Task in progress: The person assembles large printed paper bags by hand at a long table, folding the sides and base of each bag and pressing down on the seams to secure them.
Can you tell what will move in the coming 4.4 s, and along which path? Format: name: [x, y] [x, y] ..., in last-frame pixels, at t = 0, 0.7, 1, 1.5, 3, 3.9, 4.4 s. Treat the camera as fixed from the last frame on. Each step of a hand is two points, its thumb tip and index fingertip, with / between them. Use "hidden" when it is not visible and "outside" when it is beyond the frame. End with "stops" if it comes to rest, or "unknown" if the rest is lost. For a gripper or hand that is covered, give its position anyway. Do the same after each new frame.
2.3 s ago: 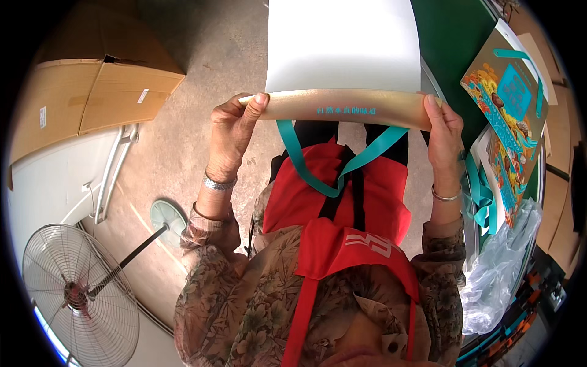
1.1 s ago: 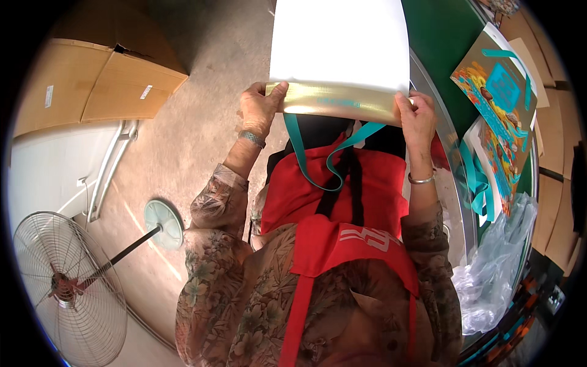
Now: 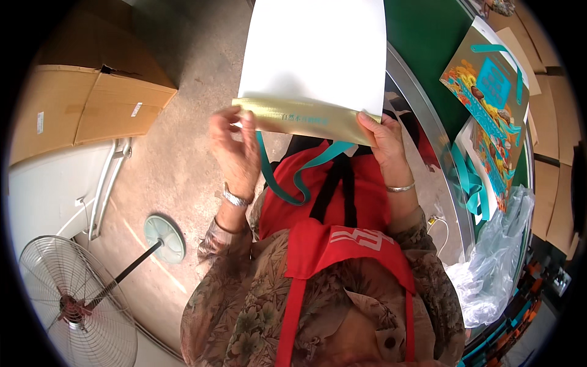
gold printed paper bag with teal handles: [316, 48] [311, 49] [336, 53] [331, 48] [342, 40] [352, 17] [365, 22]
left hand: [248, 112]/[242, 108] [294, 125]/[302, 134] [197, 139]/[214, 141] [251, 117]/[259, 118] [266, 117]/[265, 114] [408, 111]/[405, 101] [426, 129]/[427, 125]
right hand: [362, 112]/[359, 111] [351, 119]/[350, 125] [386, 125]/[385, 119] [377, 128]/[376, 128] [383, 141]/[376, 138] [425, 136]/[438, 116] [421, 144]/[418, 126]

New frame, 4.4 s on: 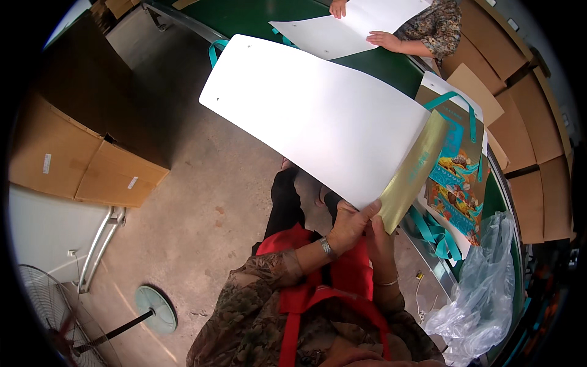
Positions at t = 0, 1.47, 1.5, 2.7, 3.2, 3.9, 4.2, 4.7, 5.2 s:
gold printed paper bag with teal handles: [321, 119] [359, 185] [359, 186] [378, 113] [347, 151] [345, 157] [336, 160] [322, 147] [315, 153]
left hand: [377, 203]/[379, 199] [319, 231]/[338, 229] [309, 225]/[327, 221] [304, 167]/[308, 167] [298, 195]/[296, 205] [298, 201]/[287, 198] [303, 205]/[311, 202] [289, 203]/[298, 199] [273, 201]/[281, 196]
right hand: [376, 215]/[376, 199] [452, 203]/[434, 193] [450, 206]/[433, 195] [437, 152]/[429, 156] [401, 176]/[403, 184] [353, 207]/[346, 207] [341, 210]/[331, 217] [347, 217]/[340, 219] [338, 231]/[332, 239]

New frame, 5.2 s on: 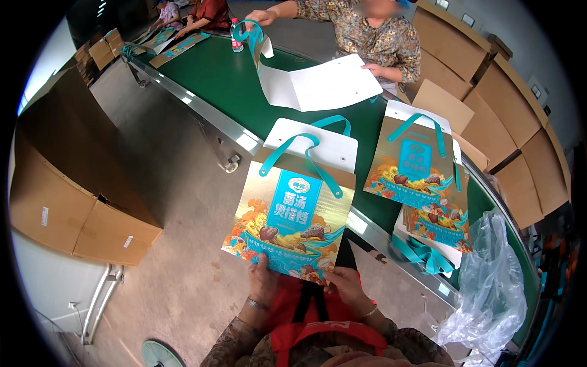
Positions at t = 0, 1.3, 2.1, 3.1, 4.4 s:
gold printed paper bag with teal handles: [293, 204] [282, 214] [268, 220] [333, 174] [328, 167]
left hand: [262, 253]/[269, 247] [212, 238]/[230, 226] [238, 262]/[237, 252] [320, 264]/[323, 226] [285, 236]/[282, 228]
right hand: [327, 271]/[323, 278] [293, 290]/[289, 296] [343, 167]/[356, 162] [316, 243]/[308, 238] [350, 239]/[349, 233]

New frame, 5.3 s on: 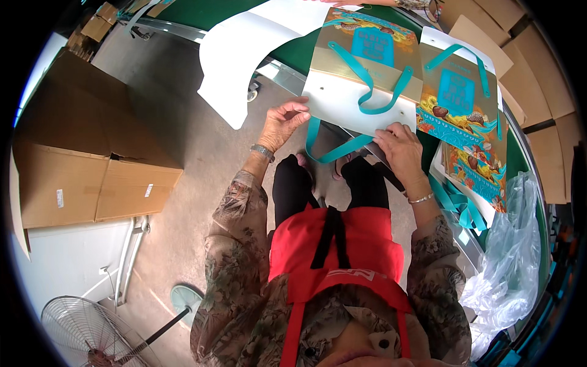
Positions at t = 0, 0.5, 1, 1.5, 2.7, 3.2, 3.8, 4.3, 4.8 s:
left hand: [310, 116]/[309, 110] [310, 126]/[311, 115] [311, 114]/[307, 107] [313, 110]/[301, 113] [338, 138]/[333, 102] [358, 128]/[324, 94] [361, 124]/[325, 90] [345, 119]/[332, 92] [289, 109]/[303, 90]
right hand: [378, 141]/[379, 134] [378, 141]/[377, 131] [373, 129]/[373, 124] [372, 120]/[376, 123] [395, 132]/[400, 136] [375, 137]/[382, 140] [383, 153]/[383, 147] [367, 158]/[382, 139] [374, 154]/[384, 142]

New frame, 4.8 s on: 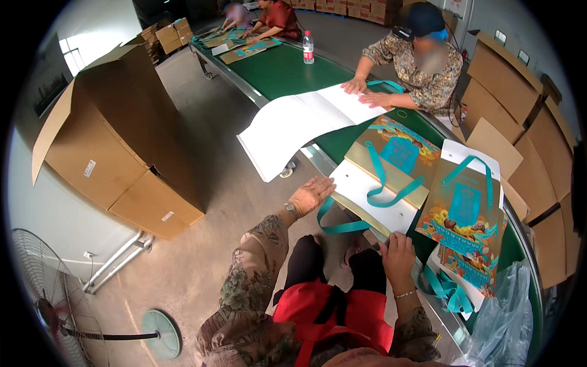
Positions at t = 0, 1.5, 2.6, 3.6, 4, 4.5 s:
gold printed paper bag with teal handles: [390, 168] [372, 168] [372, 170] [378, 166] stops
left hand: [320, 197]/[335, 184] [321, 181]/[320, 181] [330, 173]/[325, 181] [332, 179]/[320, 184] [332, 183]/[318, 175] [342, 185]/[316, 161]
right hand: [382, 245]/[391, 236] [385, 217]/[384, 212] [399, 210]/[396, 210] [391, 209]/[400, 208] [388, 210]/[390, 206] [338, 226]/[356, 194]

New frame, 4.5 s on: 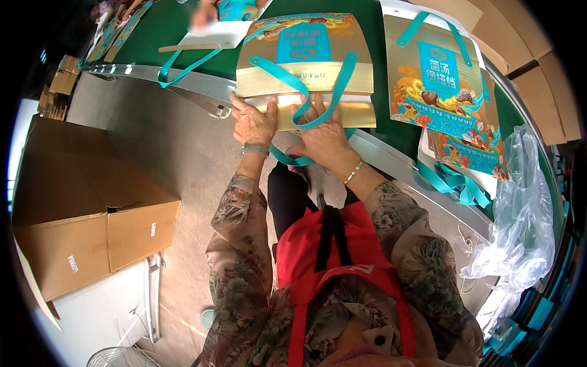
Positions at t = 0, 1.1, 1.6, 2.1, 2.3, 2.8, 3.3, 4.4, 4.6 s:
gold printed paper bag with teal handles: [305, 61] [282, 78] [306, 73] [311, 72] [311, 70] [313, 74] [315, 74] [320, 60] [318, 61]
left hand: [275, 101]/[230, 92] [264, 114]/[225, 116] [276, 105]/[242, 104] [274, 95]/[243, 90] [282, 106]/[259, 100] [325, 149]/[324, 123] [296, 133]/[294, 107] [280, 121]/[283, 107] [281, 118]/[286, 101]
right hand: [292, 151]/[295, 105] [347, 130]/[368, 105] [359, 128]/[381, 106] [353, 132]/[377, 116] [352, 133]/[375, 116] [353, 131]/[373, 122] [352, 131]/[372, 123] [421, 111]/[400, 107] [409, 97]/[405, 95]

